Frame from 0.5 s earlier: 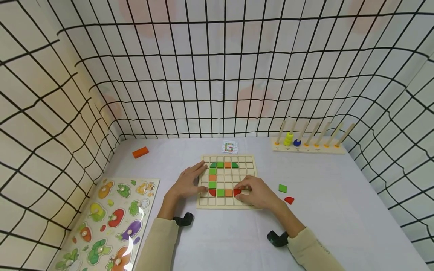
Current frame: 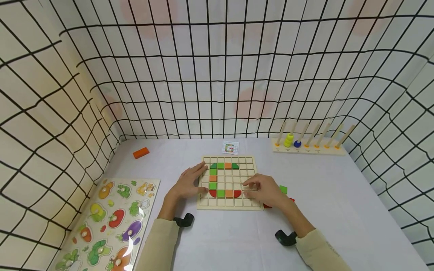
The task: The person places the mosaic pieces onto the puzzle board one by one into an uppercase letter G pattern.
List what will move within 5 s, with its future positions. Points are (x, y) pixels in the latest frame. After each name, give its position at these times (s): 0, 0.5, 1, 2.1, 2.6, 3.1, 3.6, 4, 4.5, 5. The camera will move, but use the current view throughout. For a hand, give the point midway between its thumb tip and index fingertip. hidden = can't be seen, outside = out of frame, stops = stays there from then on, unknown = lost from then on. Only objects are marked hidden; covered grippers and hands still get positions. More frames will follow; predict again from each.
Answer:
green square mosaic piece: (283, 189) (283, 189) (283, 189) (279, 185) (260, 182) (247, 184) (239, 185) stops
right hand: (247, 189) (268, 187) (283, 189) (282, 186) (264, 183) (250, 185) (242, 186) (241, 186) (241, 185) (254, 184)

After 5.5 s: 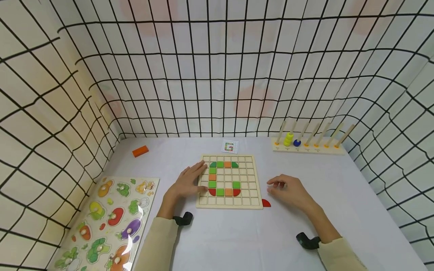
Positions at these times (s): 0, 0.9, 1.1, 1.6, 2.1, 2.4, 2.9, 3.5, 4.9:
red quarter-circle mosaic piece: (266, 203) (266, 203) (265, 201) (266, 199) (265, 187) (258, 181) (245, 178) (237, 176) (236, 178)
right hand: (270, 187) (268, 202) (267, 202) (268, 200) (266, 188) (260, 182) (247, 180) (238, 177) (246, 176)

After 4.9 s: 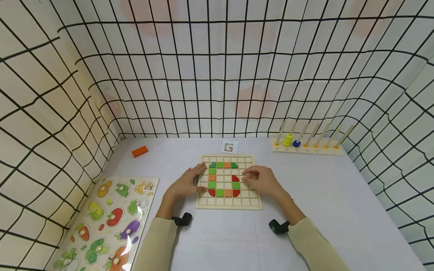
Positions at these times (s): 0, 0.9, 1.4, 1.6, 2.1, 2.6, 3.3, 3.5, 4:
red quarter-circle mosaic piece: (288, 201) (288, 201) (288, 201) (288, 200) (288, 197) (281, 188) (259, 178) (249, 178) (232, 178)
right hand: (246, 177) (282, 187) (290, 198) (291, 201) (292, 197) (286, 189) (263, 179) (253, 179) (237, 178)

